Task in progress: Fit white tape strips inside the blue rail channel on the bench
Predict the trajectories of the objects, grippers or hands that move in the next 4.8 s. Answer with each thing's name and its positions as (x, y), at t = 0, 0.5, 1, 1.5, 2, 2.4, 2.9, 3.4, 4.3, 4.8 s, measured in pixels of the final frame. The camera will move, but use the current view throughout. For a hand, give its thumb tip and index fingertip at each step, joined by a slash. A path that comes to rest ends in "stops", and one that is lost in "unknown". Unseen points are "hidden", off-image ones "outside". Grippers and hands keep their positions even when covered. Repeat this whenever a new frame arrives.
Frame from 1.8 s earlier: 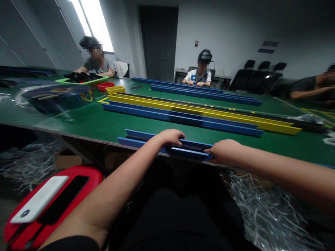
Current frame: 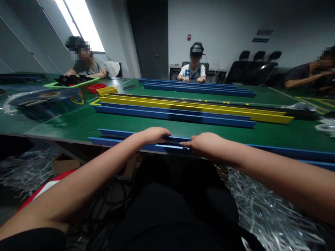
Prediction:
long blue rail channel: (212, 149) (206, 148) (203, 148) (203, 148) (207, 150) (208, 149) (209, 148) (207, 149) (212, 149) (212, 149)
white tape strip: hidden (184, 144) hidden hidden hidden (188, 142) (193, 145) hidden hidden hidden
left hand: (168, 142)/(169, 140) (163, 141)/(165, 137) (163, 141)/(165, 137) (163, 141)/(164, 137) (174, 142)/(173, 140) (177, 143)/(176, 140) (178, 143)/(176, 140) (178, 143)/(176, 140) (182, 143)/(180, 141) (189, 144)/(187, 141)
right hand: (194, 150)/(185, 147) (196, 152)/(192, 147) (195, 153)/(195, 148) (195, 154)/(195, 149) (195, 155)/(196, 150) (202, 149)/(193, 143) (206, 152)/(200, 146) (205, 155)/(202, 148) (207, 159)/(207, 151) (210, 156)/(203, 147)

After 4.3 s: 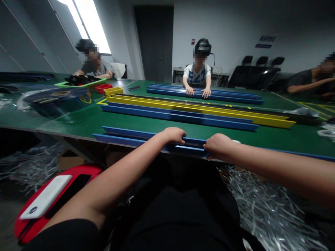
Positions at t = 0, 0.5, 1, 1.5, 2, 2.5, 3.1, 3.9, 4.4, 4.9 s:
long blue rail channel: (215, 150) (214, 150) (207, 149) (196, 147) (194, 147) (195, 147) (198, 148) stops
white tape strip: hidden hidden hidden hidden hidden hidden hidden (201, 145) (215, 147) hidden
left hand: (185, 143)/(184, 141) (192, 144)/(190, 142) (189, 144)/(186, 142) (172, 141)/(171, 138) (171, 141)/(171, 139) (172, 141)/(172, 138) (186, 144)/(188, 140) (189, 144)/(190, 141) stops

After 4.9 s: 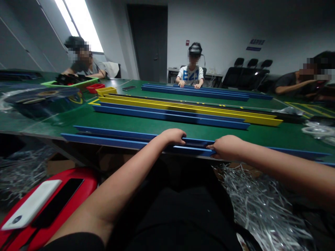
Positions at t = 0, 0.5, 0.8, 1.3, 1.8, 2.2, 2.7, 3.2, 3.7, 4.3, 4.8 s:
long blue rail channel: (193, 148) (193, 148) (193, 147) (192, 148) (171, 145) (175, 146) stops
left hand: (184, 143)/(185, 139) (185, 143)/(185, 140) (194, 145)/(193, 141) (195, 145)/(193, 143) (173, 142)/(172, 140) (171, 142)/(171, 138) (170, 142)/(171, 138) (171, 142)/(171, 138) (171, 142)/(170, 138) (171, 142)/(171, 138) (175, 142)/(176, 140)
right hand: (213, 156)/(210, 150) (212, 157)/(209, 150) (212, 158)/(210, 150) (212, 157)/(210, 149) (188, 154)/(190, 149) (192, 153)/(189, 147) (207, 150)/(197, 144) (206, 155)/(197, 145) (206, 154)/(199, 147) (207, 154)/(202, 150) (207, 153)/(203, 151)

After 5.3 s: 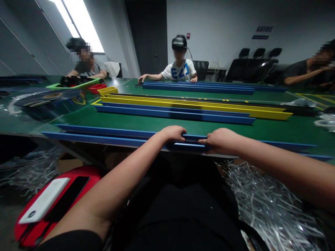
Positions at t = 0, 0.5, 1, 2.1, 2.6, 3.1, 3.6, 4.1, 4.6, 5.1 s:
long blue rail channel: (180, 143) (179, 143) (180, 143) (180, 143) (179, 143) (180, 143) (180, 143) (178, 143) (166, 141) (148, 141)
left hand: (183, 140)/(184, 138) (184, 140)/(184, 137) (184, 140)/(184, 137) (185, 140)/(184, 137) (184, 140)/(184, 137) (185, 140)/(185, 136) (184, 140)/(185, 137) (184, 140)/(184, 137) (183, 140)/(182, 138) (159, 139)/(155, 138)
right hand: (208, 152)/(200, 142) (221, 149)/(209, 141) (222, 152)/(211, 144) (220, 154)/(212, 146) (216, 155)/(212, 146) (216, 154)/(211, 145) (216, 154)/(211, 145) (217, 153)/(213, 145) (215, 153)/(212, 145) (188, 150)/(188, 146)

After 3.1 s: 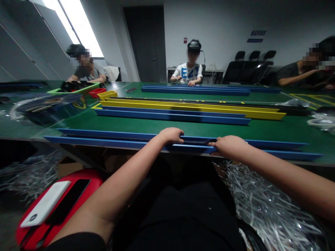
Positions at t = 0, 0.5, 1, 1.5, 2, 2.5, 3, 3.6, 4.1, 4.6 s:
long blue rail channel: (178, 144) (178, 144) (176, 144) (164, 142) (148, 143) (155, 142) (153, 143) (152, 142) (150, 142) (148, 142)
left hand: (183, 141)/(183, 137) (182, 141)/(183, 138) (182, 141)/(182, 138) (181, 141)/(180, 139) (158, 140)/(154, 140) (156, 140)/(153, 139) (155, 140)/(154, 138) (155, 140)/(153, 138) (155, 140)/(154, 138) (156, 140)/(156, 138)
right hand: (213, 154)/(208, 145) (213, 154)/(208, 145) (213, 153)/(209, 145) (212, 153)/(209, 145) (186, 151)/(186, 147) (192, 146)/(185, 141) (204, 147)/(197, 143) (204, 152)/(199, 144) (203, 152)/(200, 145) (202, 153)/(201, 146)

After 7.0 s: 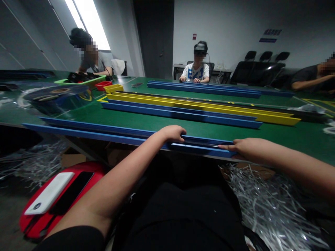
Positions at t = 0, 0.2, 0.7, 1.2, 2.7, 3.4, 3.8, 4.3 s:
long blue rail channel: (160, 140) (160, 141) (159, 140) (157, 140) (151, 140) (129, 136) (123, 134) (124, 136)
white tape strip: (215, 146) hidden hidden hidden hidden (200, 142) (199, 141) (202, 143)
left hand: (183, 141)/(185, 137) (183, 141)/(185, 137) (183, 141)/(185, 136) (184, 141)/(186, 136) (204, 144)/(204, 141) (178, 139)/(179, 137) (172, 139)/(175, 134) (171, 139)/(174, 135)
right hand: (234, 155)/(222, 146) (233, 155)/(222, 145) (232, 157)/(222, 146) (231, 157)/(221, 146) (232, 159)/(224, 148) (216, 150)/(203, 144) (218, 148)/(206, 142) (223, 153)/(210, 144)

